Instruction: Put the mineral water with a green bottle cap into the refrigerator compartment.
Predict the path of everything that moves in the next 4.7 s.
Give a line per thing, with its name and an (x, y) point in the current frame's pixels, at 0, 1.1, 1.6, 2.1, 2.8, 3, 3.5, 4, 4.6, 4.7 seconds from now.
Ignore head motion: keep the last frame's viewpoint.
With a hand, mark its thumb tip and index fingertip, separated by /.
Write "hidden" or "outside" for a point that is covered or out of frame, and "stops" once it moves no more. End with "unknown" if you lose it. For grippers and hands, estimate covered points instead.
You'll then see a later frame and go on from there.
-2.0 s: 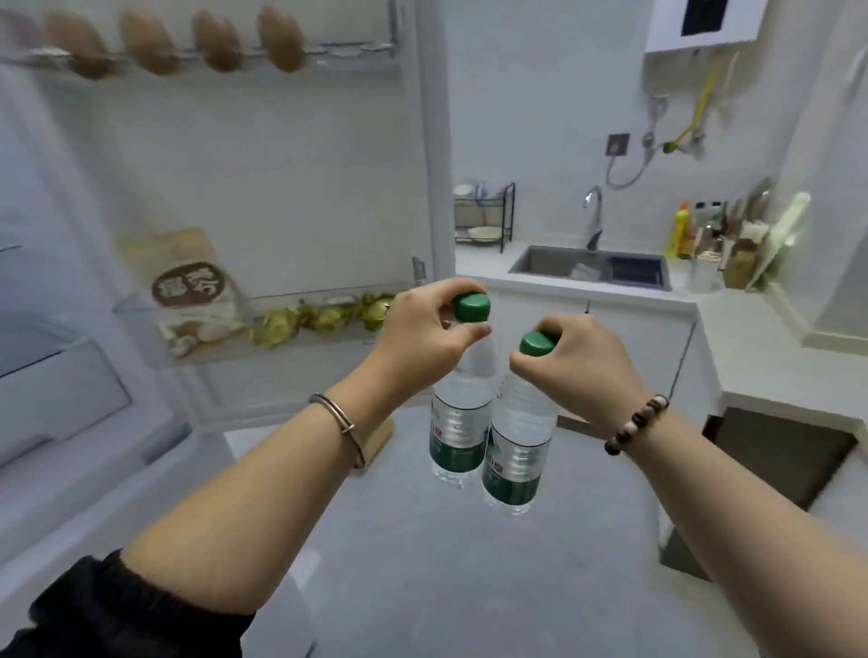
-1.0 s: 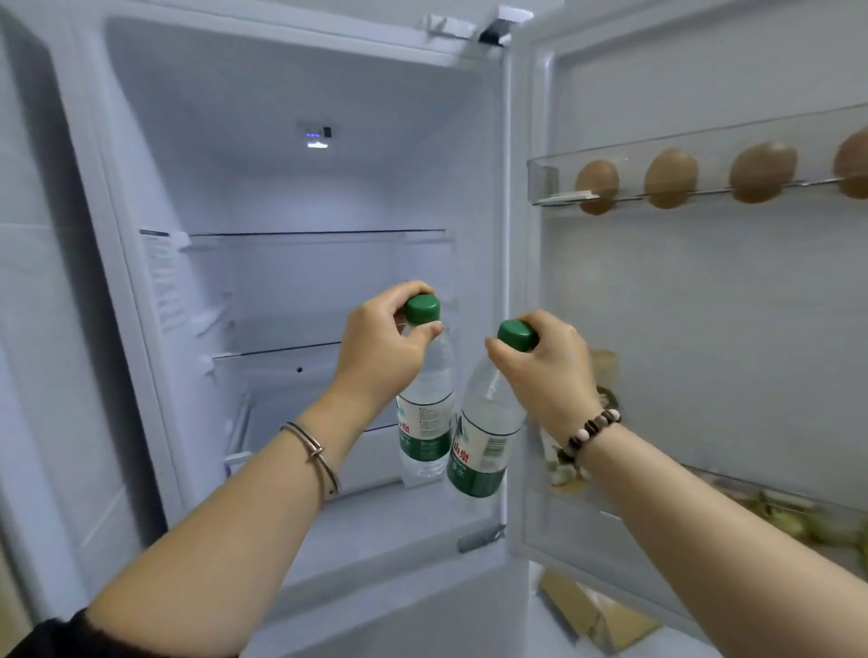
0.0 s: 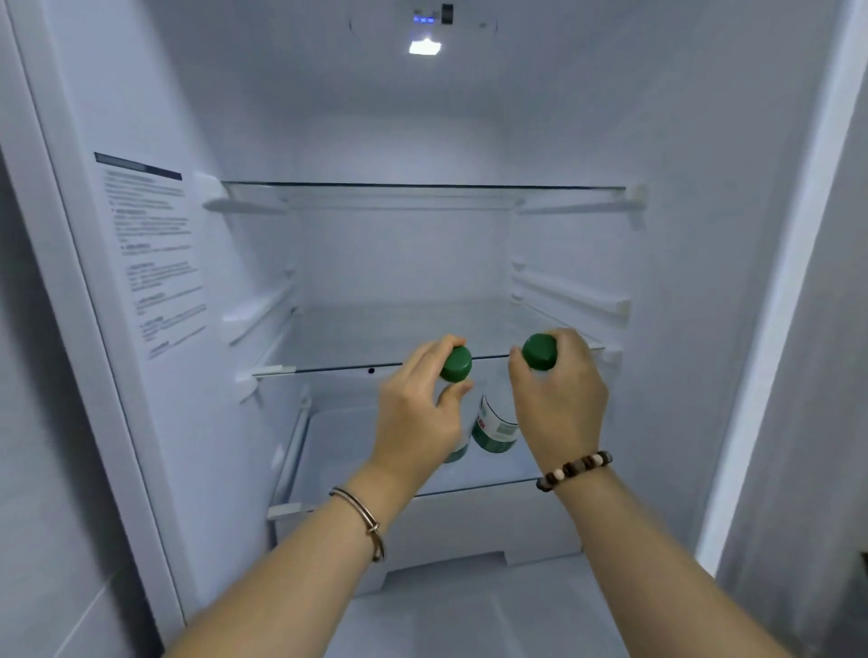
green-capped water bottle: (454, 410) (444, 396) (476, 369) (491, 253) (485, 279) (453, 287) (405, 290) (310, 289) stops
green-capped water bottle: (505, 404) (508, 404) (554, 349) (586, 259) (544, 252) (513, 281) (466, 300) (400, 302) (362, 305) (360, 298)
left hand: (462, 378)/(453, 341) (486, 381)/(442, 314) (476, 291)/(471, 281) (486, 157)/(486, 155) (511, 275)/(501, 239) (470, 296)/(467, 256) (404, 301)/(406, 268) (316, 320)/(331, 297) (315, 321)/(320, 283) (312, 319)/(317, 284)
right hand: (518, 347)/(532, 352) (485, 391)/(509, 364) (523, 320)/(558, 302) (558, 222)/(610, 206) (520, 233)/(550, 213) (501, 289)/(525, 251) (455, 325)/(466, 269) (409, 311)/(410, 286) (380, 319)/(355, 288) (374, 316)/(360, 275)

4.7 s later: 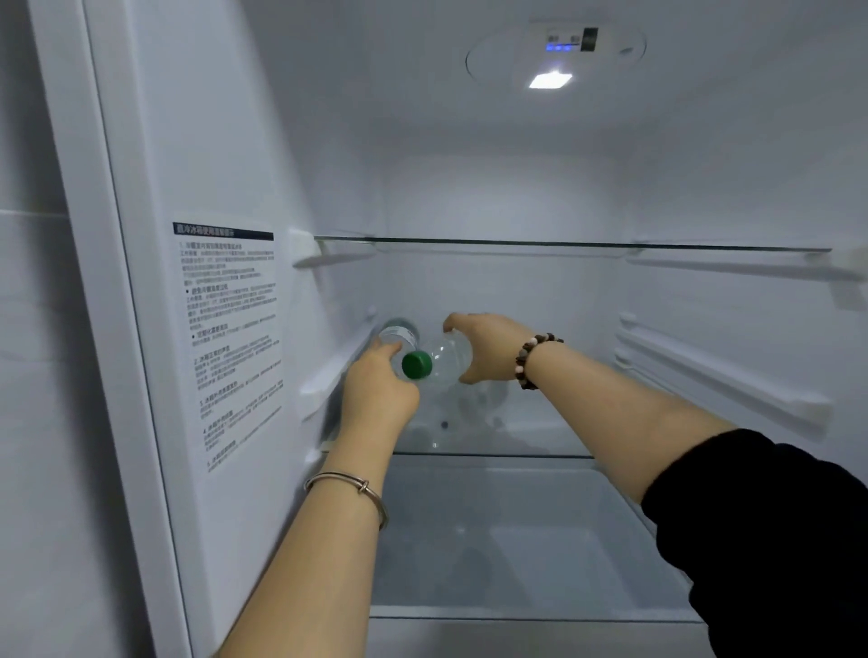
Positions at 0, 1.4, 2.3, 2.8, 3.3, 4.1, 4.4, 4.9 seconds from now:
green-capped water bottle: (392, 346) (392, 349) (389, 347) (427, 359) (401, 355) (391, 351) (393, 352) (388, 376)
green-capped water bottle: (445, 354) (453, 349) (438, 372) (485, 380) (455, 380) (442, 372) (440, 377) (459, 390)
left hand: (393, 380)/(400, 339) (392, 382)/(390, 339) (395, 362)/(394, 336) (432, 374)/(443, 347) (391, 371)/(399, 342) (396, 376)/(402, 347) (402, 378)/(411, 352) (493, 398)/(477, 344)
right hand: (459, 377)/(446, 328) (457, 302)/(466, 327) (422, 323)/(450, 331) (466, 350)/(492, 363) (439, 363)/(457, 342) (443, 385)/(448, 349) (446, 381)/(450, 349) (551, 380)/(555, 357)

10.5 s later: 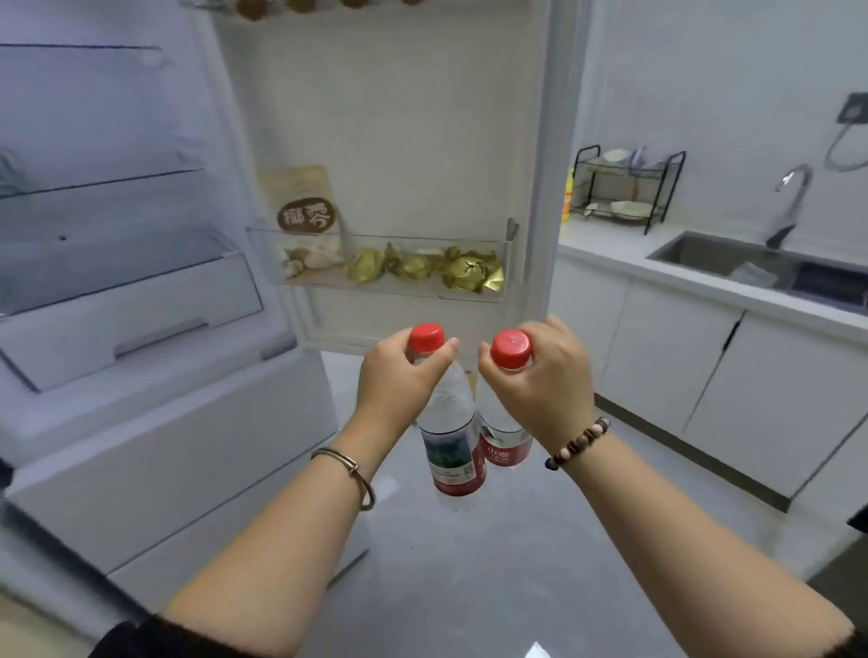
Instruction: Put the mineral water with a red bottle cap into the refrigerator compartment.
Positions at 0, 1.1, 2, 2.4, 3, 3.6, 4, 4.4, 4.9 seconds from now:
red-capped water bottle: (448, 418) (49, 118) outside (19, 138) (19, 143) outside outside outside outside
red-capped water bottle: (505, 404) (121, 114) (67, 105) (71, 128) (80, 144) (45, 142) (41, 139) stops
left hand: (455, 339)/(437, 364) (57, 61)/(41, 76) (19, 95)/(1, 85) (57, 165)/(31, 135) (62, 190)/(34, 153) (22, 157)/(5, 130) (16, 155)/(0, 134) (17, 156)/outside (18, 141)/(4, 116)
right hand: (483, 341)/(505, 364) (107, 53)/(133, 74) (44, 52)/(73, 69) (65, 119)/(80, 107) (79, 164)/(96, 132) (63, 163)/(62, 133) (54, 159)/(57, 131) (47, 158)/(57, 137) (64, 158)/(72, 131)

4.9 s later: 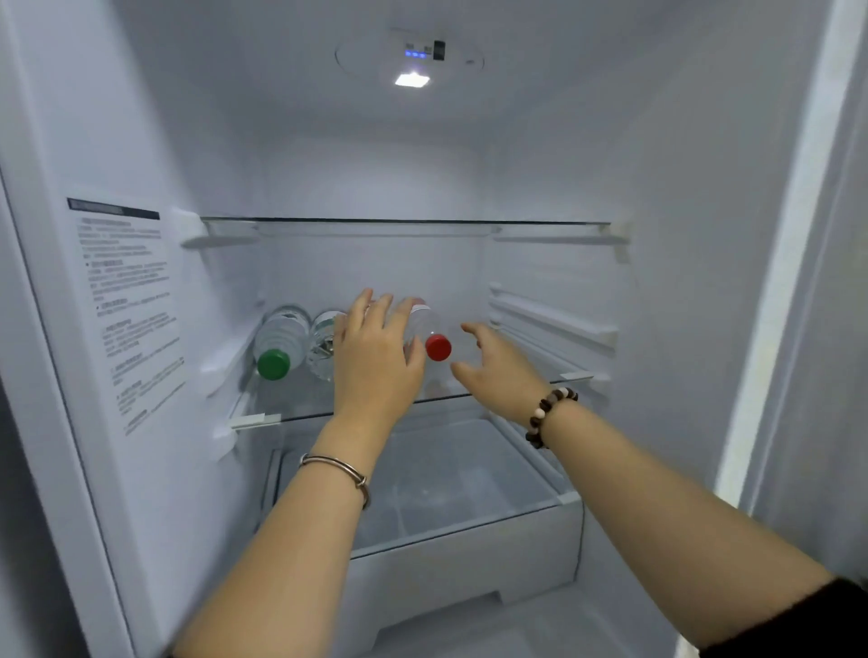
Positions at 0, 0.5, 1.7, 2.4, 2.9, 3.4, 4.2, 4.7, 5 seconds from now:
left hand: (412, 335)/(404, 300) (704, 329)/(689, 264) unknown
right hand: (451, 358)/(462, 319) (729, 356)/(755, 296) unknown

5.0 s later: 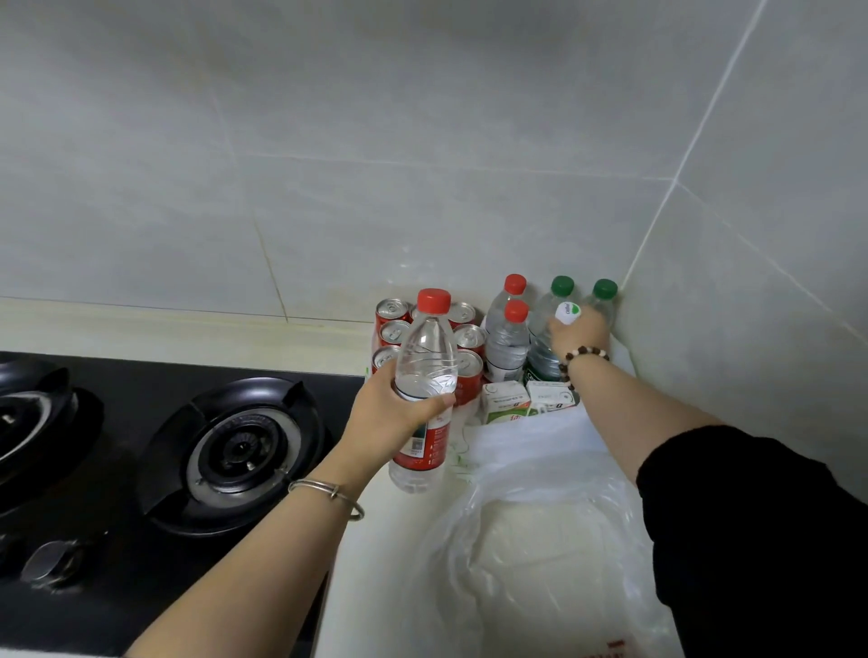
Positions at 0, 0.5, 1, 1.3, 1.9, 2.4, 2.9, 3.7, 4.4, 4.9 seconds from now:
red-capped water bottle: (425, 391) (372, 403) outside hidden hidden hidden hidden hidden hidden hidden
white-capped water bottle with green label: (549, 347) (510, 332) (150, 478) outside hidden hidden hidden hidden hidden hidden
left hand: (454, 397)/(425, 360) (402, 405)/(374, 369) outside unknown
right hand: (552, 316)/(561, 323) (502, 271)/(526, 270) outside/(15, 430) unknown

